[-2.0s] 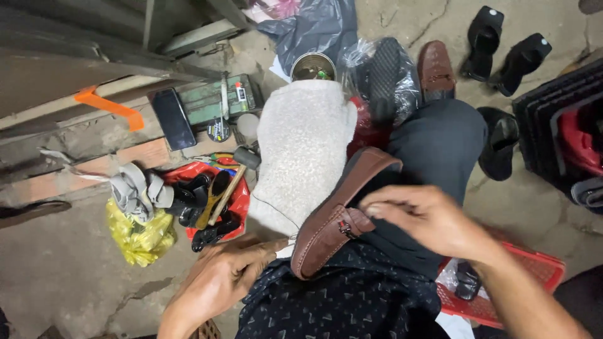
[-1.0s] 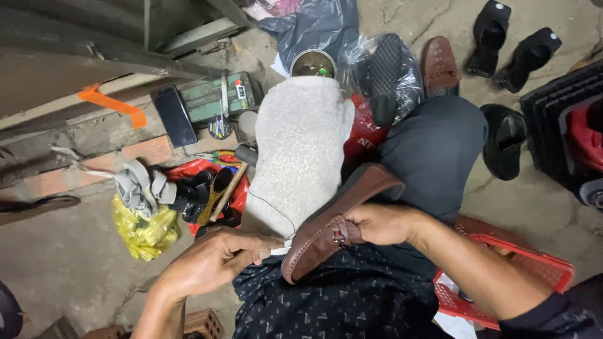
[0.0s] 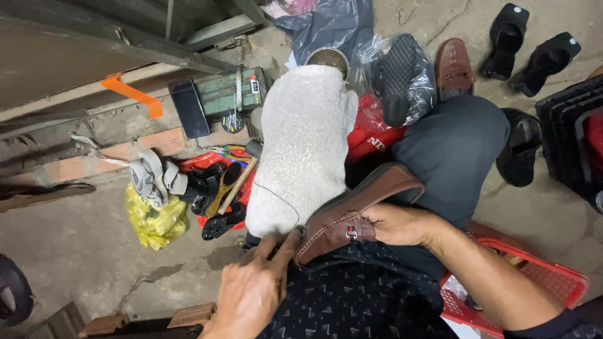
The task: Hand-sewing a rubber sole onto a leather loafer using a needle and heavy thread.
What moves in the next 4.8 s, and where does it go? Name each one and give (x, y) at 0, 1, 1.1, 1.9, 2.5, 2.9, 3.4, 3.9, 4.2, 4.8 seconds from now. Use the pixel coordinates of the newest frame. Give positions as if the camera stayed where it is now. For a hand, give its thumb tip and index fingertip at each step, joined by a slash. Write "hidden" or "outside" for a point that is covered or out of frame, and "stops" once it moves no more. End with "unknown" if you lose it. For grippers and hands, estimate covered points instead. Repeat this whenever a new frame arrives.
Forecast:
sewing awl needle: (296, 235) (230, 228) (230, 235) (263, 263) (200, 270) (190, 271) (264, 255) (291, 280) (295, 277) (165, 251)
black heavy thread: (286, 203) (288, 213) (290, 214) (287, 215) (287, 206) (290, 207) (287, 209) (282, 216) (282, 209) (291, 237)
left hand: (279, 263)/(295, 230) (249, 240)/(216, 246) (250, 245)/(229, 241) (281, 265)/(285, 256) (225, 261)/(211, 282) (221, 261)/(204, 284) (283, 248)/(267, 261) (297, 263)/(284, 272) (294, 245)/(301, 235) (181, 254)/(183, 255)
right hand: (347, 231)/(331, 231) (362, 221)/(339, 209) (351, 222)/(352, 216) (361, 209)/(358, 196) (358, 213)/(346, 202) (386, 208)/(380, 205) (370, 201)/(359, 204) (366, 218)/(360, 228) (364, 220)/(358, 228) (378, 202)/(374, 202)

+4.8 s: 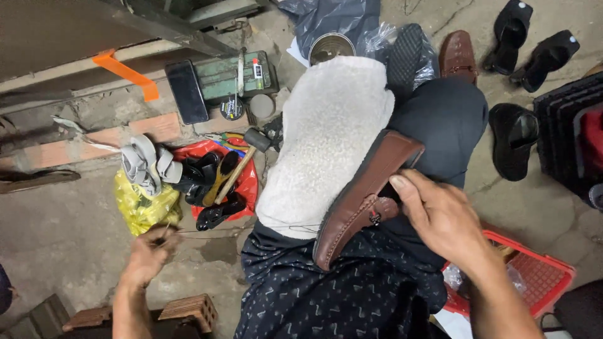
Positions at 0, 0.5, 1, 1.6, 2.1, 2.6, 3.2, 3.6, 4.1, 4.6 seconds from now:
brown leather loafer: (363, 200) (362, 200) (360, 202) (363, 201) (363, 198) (364, 192) (363, 195) (363, 195) (365, 179) (407, 127)
sewing awl needle: (162, 239) (172, 225) (277, 240) (271, 246) (277, 245) (285, 239) (298, 242) (305, 231) (289, 240) (357, 219)
black heavy thread: (292, 227) (301, 225) (307, 228) (304, 236) (311, 229) (278, 190) (275, 199) (270, 201) (334, 155) (334, 155)
left hand: (179, 242)/(180, 244) (186, 221)/(180, 213) (293, 236)/(298, 231) (288, 247)/(288, 241) (301, 243)/(298, 240) (303, 237)/(311, 221) (290, 246)/(310, 230) (297, 239)/(311, 229) (314, 227)/(319, 212) (384, 211)/(364, 176)
right hand: (396, 189)/(388, 190) (402, 210)/(404, 197) (412, 215)/(418, 216) (468, 185)/(473, 195) (411, 197)/(392, 188) (390, 193)/(379, 183) (389, 192)/(389, 184) (389, 181)/(400, 185) (421, 221)/(420, 211) (390, 187)/(392, 143)

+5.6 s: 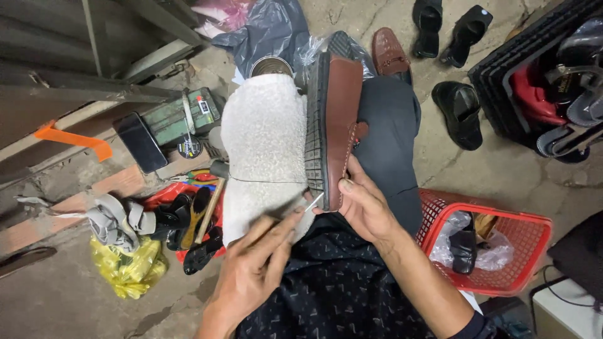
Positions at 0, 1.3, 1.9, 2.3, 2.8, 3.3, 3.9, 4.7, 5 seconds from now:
brown leather loafer: (336, 130) (334, 136) (328, 131) (304, 185) (303, 183) (307, 183) (310, 199) (320, 202) (327, 205)
sewing awl needle: (311, 204) (305, 195) (297, 185) (247, 230) (243, 230) (245, 229) (253, 234) (255, 234) (265, 233)
black heavy thread: (269, 182) (269, 182) (269, 182) (269, 182) (249, 174) (232, 170) (249, 181) (254, 183) (260, 182)
left hand: (285, 240)/(297, 211) (287, 226)/(302, 190) (277, 216)/(298, 184) (229, 250)/(247, 241) (229, 246)/(248, 226) (230, 249)/(248, 228) (234, 248)/(254, 234) (225, 252)/(260, 232) (238, 249)/(270, 231)
right hand: (341, 182)/(331, 148) (320, 186)/(312, 169) (318, 192)/(316, 159) (475, 132)/(496, 128) (356, 197)/(349, 189) (402, 174)/(388, 183) (318, 211)/(304, 219) (311, 218)/(297, 220) (323, 217)/(311, 217)

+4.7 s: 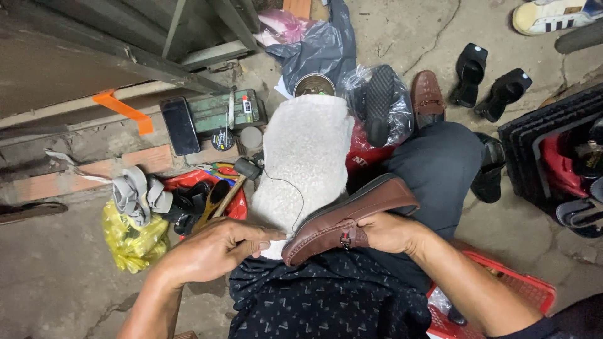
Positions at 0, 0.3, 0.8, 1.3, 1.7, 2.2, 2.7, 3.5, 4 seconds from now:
brown leather loafer: (347, 220) (351, 224) (355, 226) (355, 225) (350, 220) (352, 227) (351, 225) (339, 237) (330, 235)
sewing awl needle: (281, 236) (290, 237) (293, 239) (293, 242) (263, 242) (247, 249) (237, 249) (137, 293) (249, 273)
black heavy thread: (294, 188) (298, 188) (299, 193) (298, 194) (292, 191) (294, 212) (293, 215) (281, 226) (275, 219)
left hand: (250, 247)/(286, 236) (263, 246)/(295, 237) (265, 260)/(294, 238) (294, 249)/(282, 249) (280, 245)/(244, 245) (268, 259)/(245, 250) (259, 254)/(254, 251) (138, 275)/(119, 303) (272, 277)/(260, 282)
right hand: (337, 234)/(319, 233) (347, 235)/(331, 232) (350, 241)/(335, 230) (355, 238)/(335, 235) (344, 234)/(328, 228) (360, 239)/(354, 245) (352, 234)/(368, 240) (348, 240)/(342, 240) (530, 201)/(525, 200)

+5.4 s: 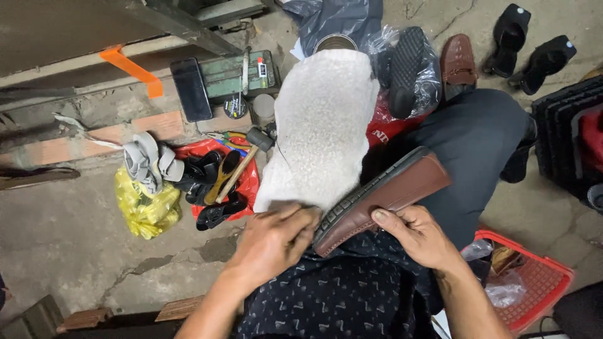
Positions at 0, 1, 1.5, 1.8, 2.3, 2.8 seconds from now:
brown leather loafer: (379, 202) (372, 194) stops
sewing awl needle: (311, 232) (167, 227) (271, 234) (285, 236) (270, 237) (291, 240)
black heavy thread: (292, 167) (302, 224) (303, 224) (305, 225) (310, 223) (314, 224)
left hand: (303, 234)/(315, 223) (185, 220)/(182, 213) (290, 235)/(286, 227) (302, 236)/(299, 219) (286, 246)/(281, 249) (300, 244)/(303, 229)
right hand: (378, 215)/(405, 236) (418, 222)/(410, 201) (423, 225)/(414, 209) (497, 148)/(506, 168) (429, 193)/(410, 183) (400, 196)/(403, 191)

